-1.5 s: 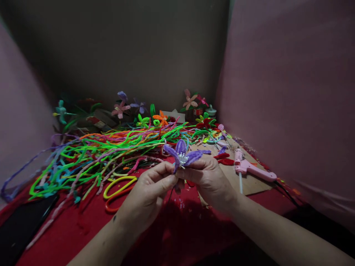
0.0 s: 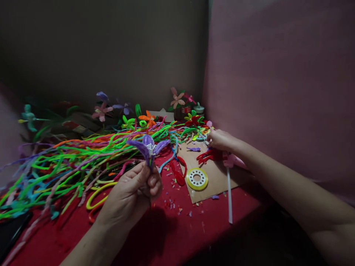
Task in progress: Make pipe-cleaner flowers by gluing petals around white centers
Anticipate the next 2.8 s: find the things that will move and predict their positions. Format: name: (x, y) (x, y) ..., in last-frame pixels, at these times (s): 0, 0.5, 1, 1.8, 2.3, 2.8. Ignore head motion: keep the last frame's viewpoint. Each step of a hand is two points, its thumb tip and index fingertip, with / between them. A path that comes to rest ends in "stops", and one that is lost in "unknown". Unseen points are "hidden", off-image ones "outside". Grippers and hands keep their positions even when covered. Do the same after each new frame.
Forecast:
purple pipe-cleaner flower with white center: (150, 149) (148, 147) (154, 150) (159, 153) (151, 149) (146, 147)
pink hot glue gun: (233, 160) (233, 160) (233, 160) (233, 160) (231, 158) (228, 166)
purple pipe-cleaner petal: (207, 136) (205, 127) (189, 150) (174, 159) (171, 154) (167, 159)
left hand: (150, 166)/(154, 172) (152, 165)/(155, 170) (158, 166)/(161, 165) (162, 170)/(163, 171) (155, 164)/(156, 167) (149, 162)/(151, 167)
right hand: (211, 144)/(207, 143) (211, 122)/(209, 120) (196, 148)/(196, 141) (231, 150)/(227, 146) (238, 163)/(233, 148) (229, 180)/(219, 176)

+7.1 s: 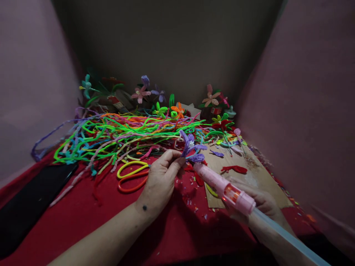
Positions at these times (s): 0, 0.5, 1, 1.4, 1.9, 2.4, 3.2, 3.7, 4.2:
purple pipe-cleaner flower with white center: (188, 144) (188, 144) (188, 144) (181, 140) (184, 140) (184, 141) (188, 145) (193, 148) (195, 149)
pink hot glue gun: (225, 189) (227, 191) (227, 191) (250, 185) (260, 172) (257, 167) (261, 171) stops
purple pipe-cleaner petal: (197, 158) (197, 157) (196, 157) (192, 152) (197, 153) (197, 153) (204, 157) (208, 153) (208, 153)
left hand: (185, 158)/(186, 161) (185, 158)/(186, 162) (184, 158)/(186, 161) (182, 154)/(182, 158) (185, 156)/(183, 158) (187, 156)/(184, 157) (192, 161)/(191, 163) (194, 162)/(195, 165) (194, 163)/(196, 168)
right hand: (224, 213)/(221, 187) (226, 212)/(221, 191) (225, 211)/(219, 190) (245, 204)/(241, 181) (269, 178)/(263, 167) (264, 170)/(258, 162) (193, 168)/(193, 163) (197, 164)/(200, 164) (196, 165)/(199, 164)

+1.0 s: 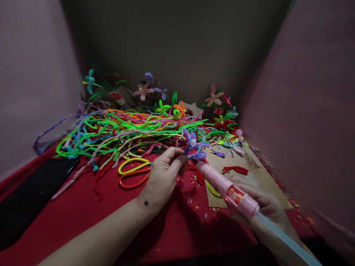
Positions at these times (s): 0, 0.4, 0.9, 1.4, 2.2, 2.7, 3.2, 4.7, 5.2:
purple pipe-cleaner flower with white center: (191, 142) (184, 138) (187, 138) (186, 139) (191, 143) (196, 146) (198, 147) (204, 151) (207, 165)
pink hot glue gun: (228, 191) (251, 185) (261, 173) (258, 168) (263, 173) stops
purple pipe-cleaner petal: (199, 155) (195, 150) (199, 152) (199, 151) (206, 155) (211, 152) (211, 152) (215, 156) (220, 171)
left hand: (187, 156)/(188, 159) (184, 152)/(184, 156) (187, 154)/(186, 156) (190, 154)/(186, 155) (195, 159)/(194, 161) (197, 160)/(198, 163) (197, 161)/(198, 166) (198, 168)/(197, 172) (206, 178)/(200, 178)
right hand: (227, 210)/(221, 189) (247, 204)/(243, 181) (270, 180)/(264, 168) (266, 171)/(259, 163) (195, 166)/(195, 161) (200, 163)/(202, 162) (198, 163)/(201, 163) (200, 165)/(200, 166) (205, 178)/(207, 178)

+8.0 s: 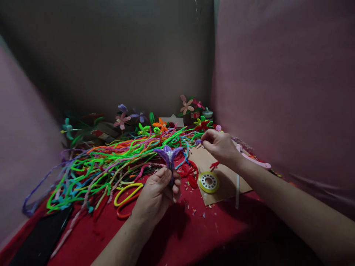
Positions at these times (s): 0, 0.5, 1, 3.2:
purple pipe-cleaner flower with white center: (169, 155) (169, 156) (177, 159) (162, 152)
pink hot glue gun: (248, 157) (248, 157) (248, 157) (243, 151)
purple pipe-cleaner petal: (199, 142) (184, 172) (185, 176) (180, 161)
left hand: (173, 171)/(176, 175) (177, 172)/(177, 173) (180, 174)/(183, 178) (168, 166)/(170, 168)
right hand: (203, 144)/(201, 145) (191, 176)/(194, 174) (187, 181)/(187, 186) (238, 159)/(232, 156)

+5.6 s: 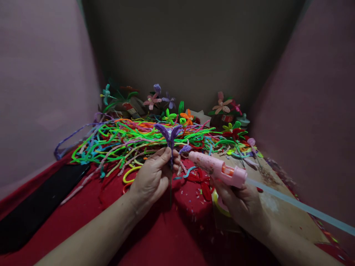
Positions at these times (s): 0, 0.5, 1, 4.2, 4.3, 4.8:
pink hot glue gun: hidden (219, 170) (222, 173) (257, 169) (260, 175) (276, 185)

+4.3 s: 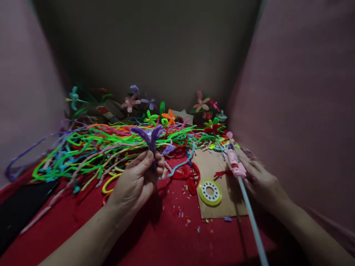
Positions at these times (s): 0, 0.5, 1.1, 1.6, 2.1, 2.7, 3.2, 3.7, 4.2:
purple pipe-cleaner flower with white center: (149, 136) (153, 137) (164, 147) (169, 149) (175, 151) (181, 155) (182, 157) (184, 165) (186, 158)
pink hot glue gun: (236, 164) (251, 171) (258, 176) stops
purple pipe-cleaner petal: (168, 150) (171, 151) (185, 160) (191, 162) (192, 161) (192, 163) (193, 164) (199, 167) (200, 160)
left hand: (157, 154)/(155, 154) (159, 155)/(159, 157) (169, 165)/(172, 169) (174, 170)/(175, 171) (176, 170)/(177, 173) (178, 176)/(182, 181) (179, 178)/(182, 185) (185, 182)/(186, 191) (179, 176)/(182, 164)
right hand: (241, 174)/(238, 157) (261, 180)/(252, 165) (180, 173)/(172, 171) (179, 173)/(176, 174) (183, 171)/(183, 170) (181, 175)/(184, 172) (182, 171)/(181, 167) (187, 181)/(178, 185) (188, 173)/(176, 168)

